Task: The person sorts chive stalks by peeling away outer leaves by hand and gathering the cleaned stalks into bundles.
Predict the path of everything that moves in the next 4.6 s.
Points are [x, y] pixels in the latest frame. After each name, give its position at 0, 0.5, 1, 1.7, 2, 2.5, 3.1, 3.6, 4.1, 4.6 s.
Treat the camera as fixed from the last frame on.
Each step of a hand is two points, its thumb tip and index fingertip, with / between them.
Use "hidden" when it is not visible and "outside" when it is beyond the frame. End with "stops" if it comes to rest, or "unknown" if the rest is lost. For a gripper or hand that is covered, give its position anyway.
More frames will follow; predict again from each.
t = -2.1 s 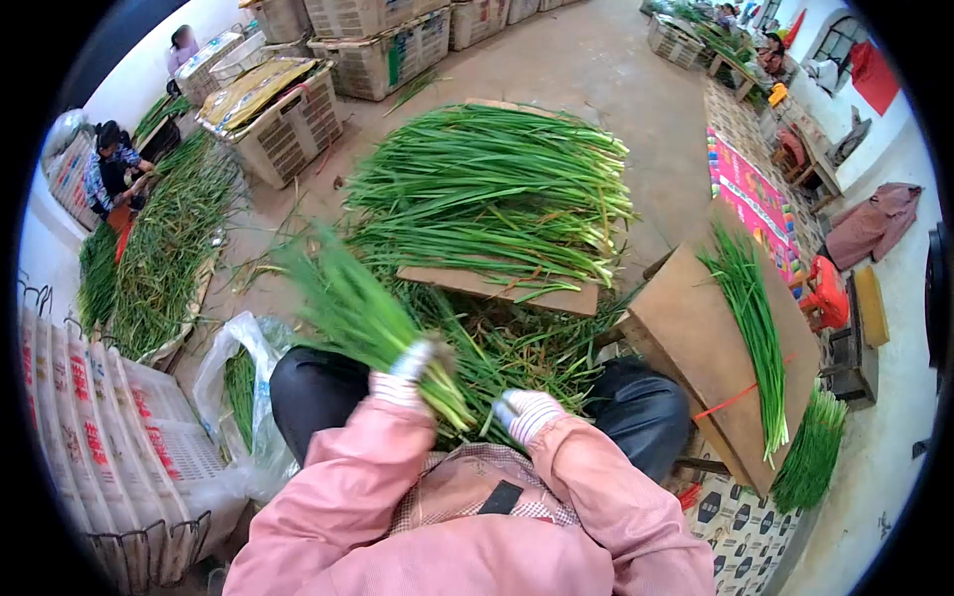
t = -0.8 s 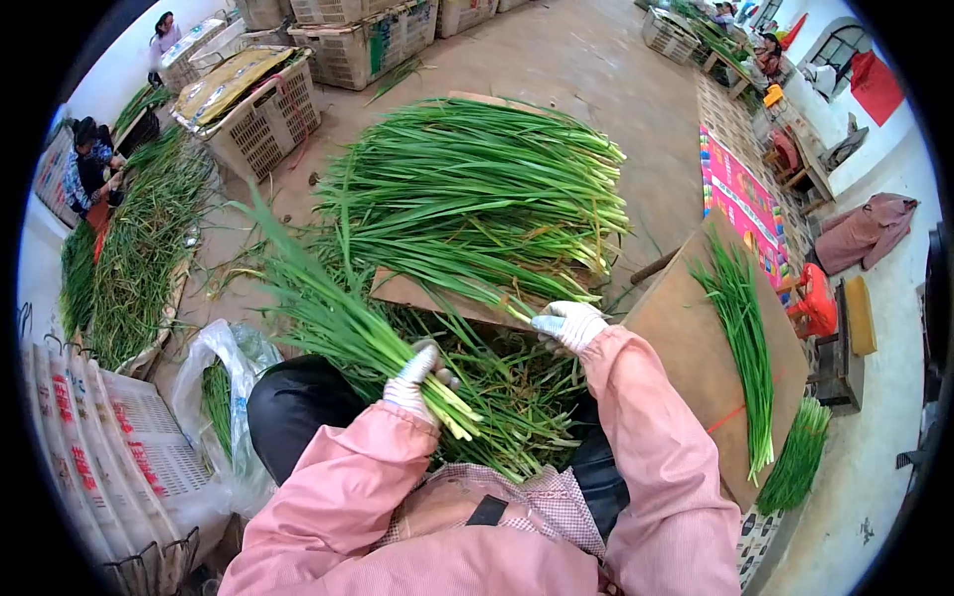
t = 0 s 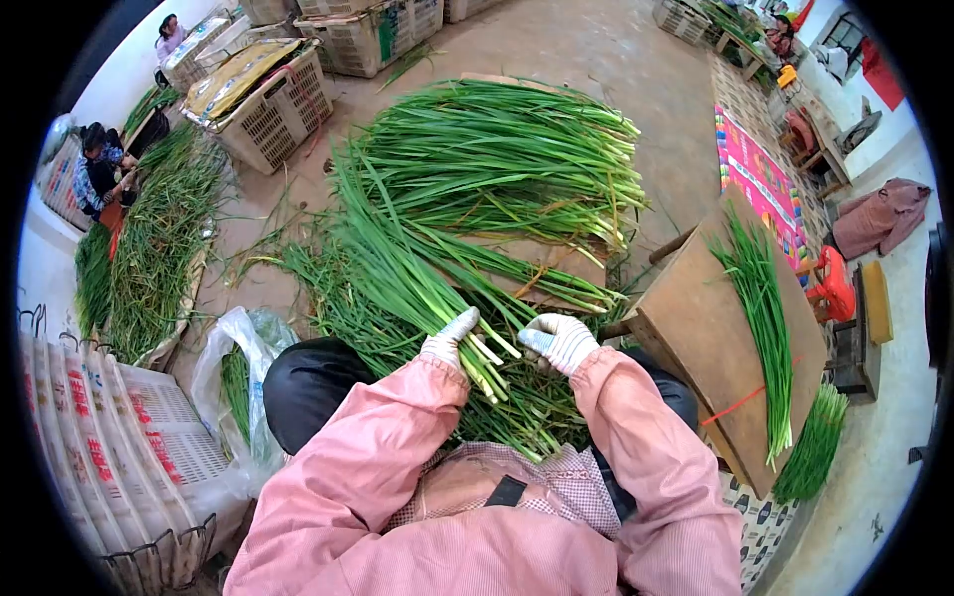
bundle of green chives: [414, 291] [400, 298] [361, 287] [394, 312] [371, 308] [342, 316] [299, 337] [305, 326] [384, 313] [298, 272]
left hand: [471, 310]/[472, 320] [452, 318]/[458, 318] [408, 301]/[413, 289] [450, 336]/[446, 324] [424, 318]/[419, 308] [393, 324]/[387, 310] [355, 334]/[348, 321] [378, 350]/[375, 329] [428, 355]/[434, 318] [334, 269]/[339, 253]
right hand: [521, 334]/[522, 341] [512, 356]/[515, 339] [601, 292]/[607, 266] [585, 274]/[590, 260] [563, 347]/[567, 337] [528, 359]/[540, 338] [693, 343]/[700, 333] [797, 83]/[783, 85] [474, 422]/[481, 413] [574, 263]/[588, 249]

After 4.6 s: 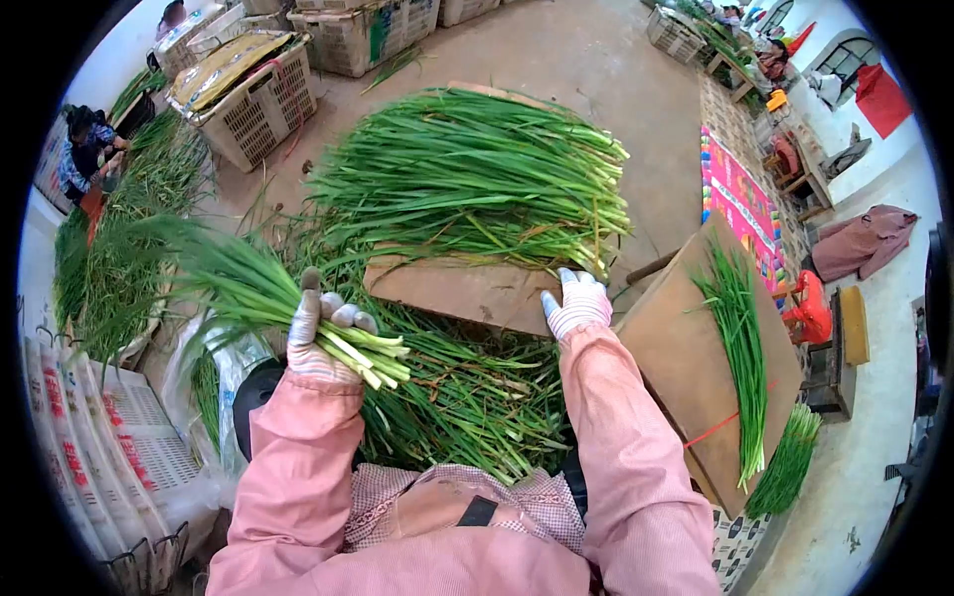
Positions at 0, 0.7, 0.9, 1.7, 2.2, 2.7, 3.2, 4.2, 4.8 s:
bundle of green chives: [268, 298] [317, 279] [317, 281] [336, 313] [411, 303] [392, 324] [340, 316] [381, 312] [405, 337]
left hand: [305, 296]/[311, 278] [358, 294]/[356, 280] [365, 300]/[363, 284] [426, 362]/[415, 339] [456, 356]/[465, 353] [453, 382]/[449, 371] [415, 350]/[402, 341] [440, 355]/[434, 357] [463, 393]/[462, 393]
right hand: [554, 290]/[569, 277] [590, 232]/[599, 190] [563, 275]/[577, 233] [547, 331]/[545, 309] [529, 423]/[518, 388] [468, 394]/[468, 393] [511, 434]/[522, 418] [519, 448]/[531, 426] [475, 423]/[467, 415]

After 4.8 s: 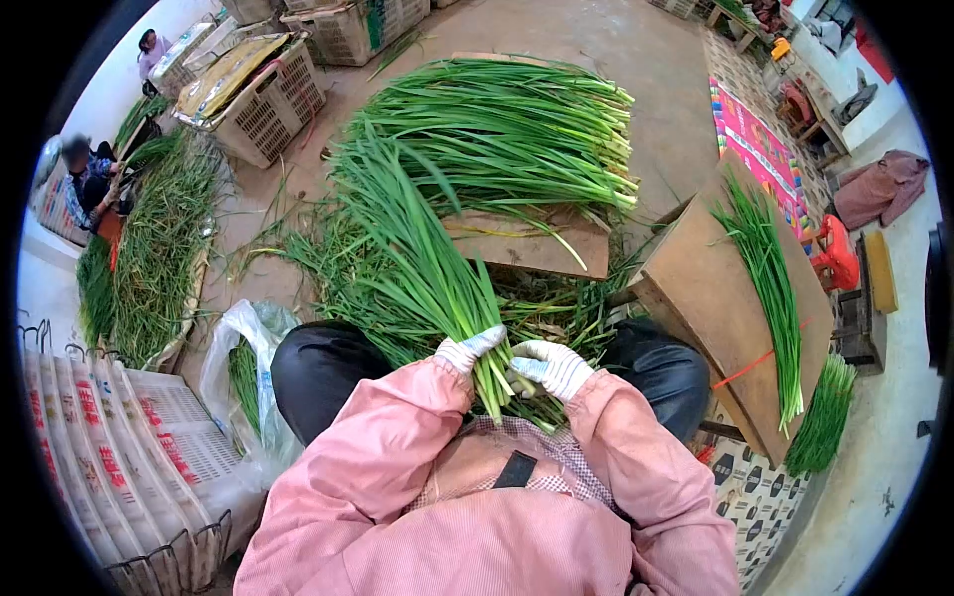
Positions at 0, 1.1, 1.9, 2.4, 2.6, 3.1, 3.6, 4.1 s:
bundle of green chives: [435, 280] [416, 285] [366, 265] [422, 277] [397, 272] [453, 253] [446, 256] [449, 263]
left hand: [496, 329]/[496, 332] [477, 326]/[492, 325] [432, 270]/[440, 278] [485, 296]/[489, 297] [446, 272]/[456, 279] [512, 283]/[523, 288] [509, 305]/[508, 289] [510, 318]/[508, 305]
right hand: [511, 360]/[502, 356] [504, 331]/[497, 330] [568, 366]/[573, 350] [512, 337]/[512, 321] [531, 339]/[534, 330] [542, 327]/[544, 321] [532, 364]/[528, 338] [524, 369]/[530, 352]

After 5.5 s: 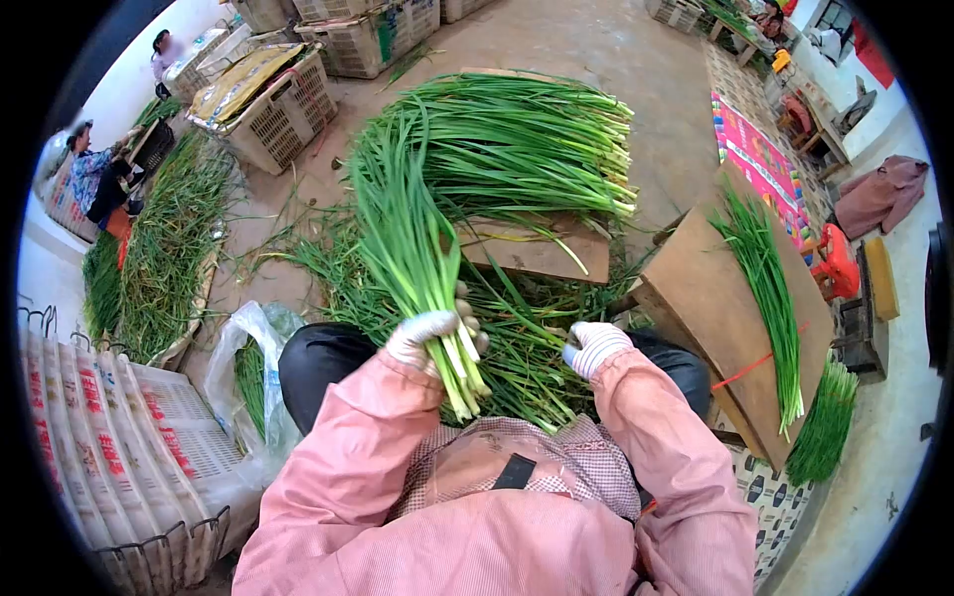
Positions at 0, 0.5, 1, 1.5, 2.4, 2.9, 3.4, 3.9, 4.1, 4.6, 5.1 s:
bundle of green chives: [417, 271] [411, 194] [463, 244] [457, 247] [393, 228] [446, 215] [499, 248] [628, 394] [661, 427] [815, 283] [776, 294]
left hand: [450, 318]/[460, 290] [498, 223]/[479, 201] [537, 268]/[534, 258] [516, 261]/[522, 261] [417, 222]/[413, 210] [510, 250]/[505, 237] [559, 285]/[577, 273] [505, 262]/[519, 261] [512, 262]/[532, 263] [434, 262]/[445, 261] [425, 307]/[430, 308]
right hand: [567, 349]/[578, 342] [647, 287]/[644, 262] [581, 271]/[576, 261] [548, 328]/[559, 299] [761, 481]/[760, 478] [514, 310]/[513, 231] [576, 325]/[588, 290] [740, 506]/[745, 451] [767, 525]/[769, 470] [888, 355]/[891, 311] [811, 386]/[820, 370]

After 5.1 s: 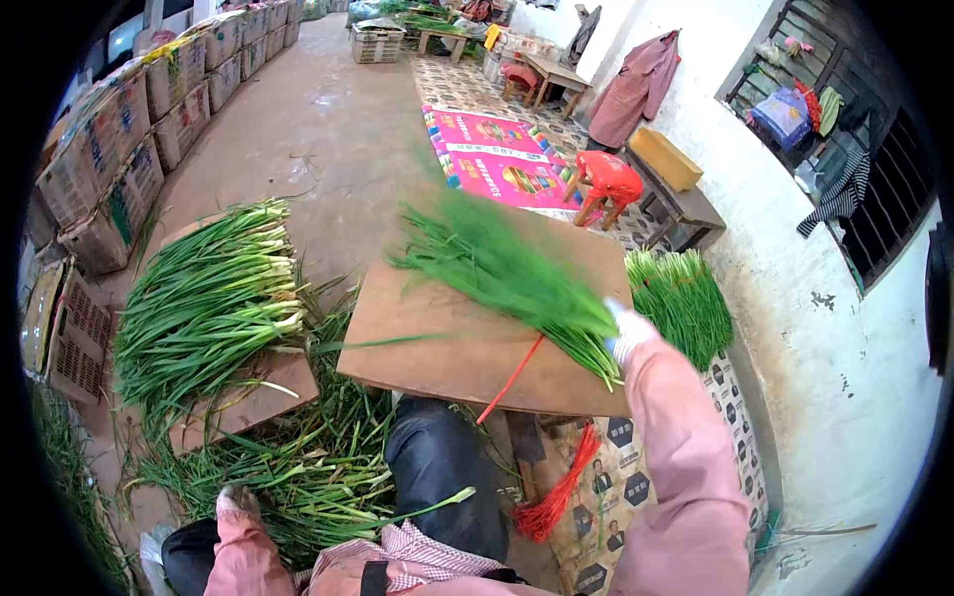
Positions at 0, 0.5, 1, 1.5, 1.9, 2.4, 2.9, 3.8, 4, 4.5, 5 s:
small bunch of green chives: hidden hidden hidden hidden [199, 365] [205, 416] [203, 425] [209, 443] [210, 439] [200, 446] [159, 442]
left hand: [225, 484]/[230, 483] [304, 494]/[301, 482] [301, 486]/[273, 457] [279, 498]/[259, 476] [253, 479]/[248, 457] [230, 430]/[239, 420] [223, 445]/[231, 441] [249, 465]/[243, 447] [255, 495]/[248, 470] [240, 452]/[259, 452] [193, 437]/[198, 439]
right hand: [608, 334]/[609, 311] [604, 372]/[615, 317] [571, 354]/[591, 303] [313, 339]/[298, 289] [274, 371]/[278, 342] [289, 399]/[298, 392] [261, 456]/[262, 446] [259, 457]/[275, 448] [254, 447]/[260, 445] [253, 454]/[258, 456] [278, 449]/[291, 434]

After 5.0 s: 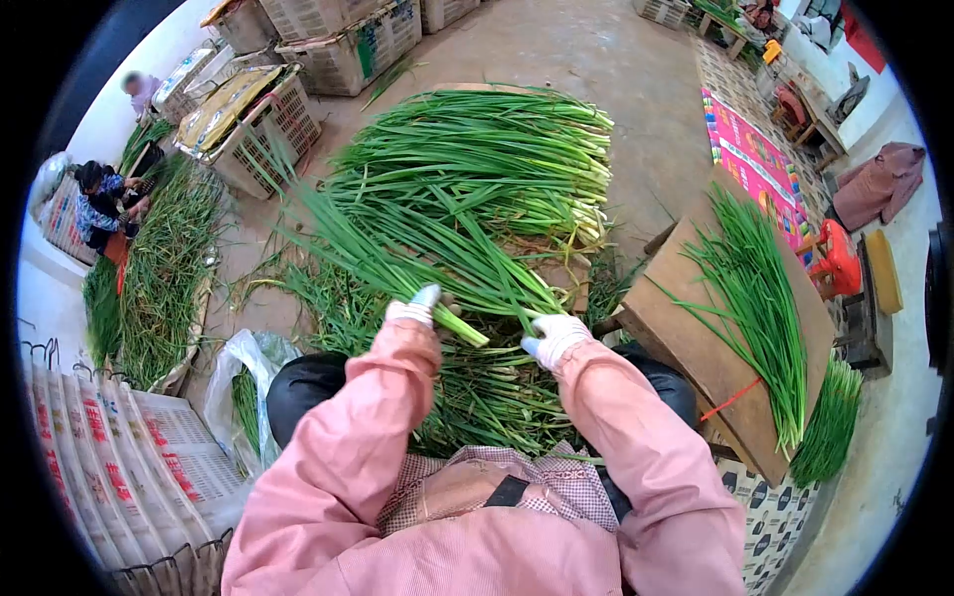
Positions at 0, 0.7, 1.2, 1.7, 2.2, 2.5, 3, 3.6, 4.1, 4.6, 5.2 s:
small bunch of green chives: [380, 271] [441, 293] [439, 289] [434, 292] [381, 292] [218, 279] [346, 325] [444, 313] [443, 309] [447, 306] [435, 352]
left hand: [435, 287]/[435, 291] [454, 320]/[479, 317] [482, 329]/[486, 319] [476, 332]/[476, 325] [418, 307]/[422, 305] [252, 269]/[252, 266] [368, 307]/[377, 304] [487, 326]/[483, 343] [460, 339]/[464, 344] [462, 329]/[474, 341] [458, 390]/[466, 385]
right hand: [521, 342]/[536, 333] [511, 357]/[498, 367] [478, 367]/[489, 361] [479, 357]/[484, 349] [511, 338]/[508, 332] [534, 434]/[523, 412] [575, 351]/[587, 335] [520, 381]/[525, 378] [562, 353]/[555, 352] [498, 393]/[497, 373] [498, 375]/[496, 351]

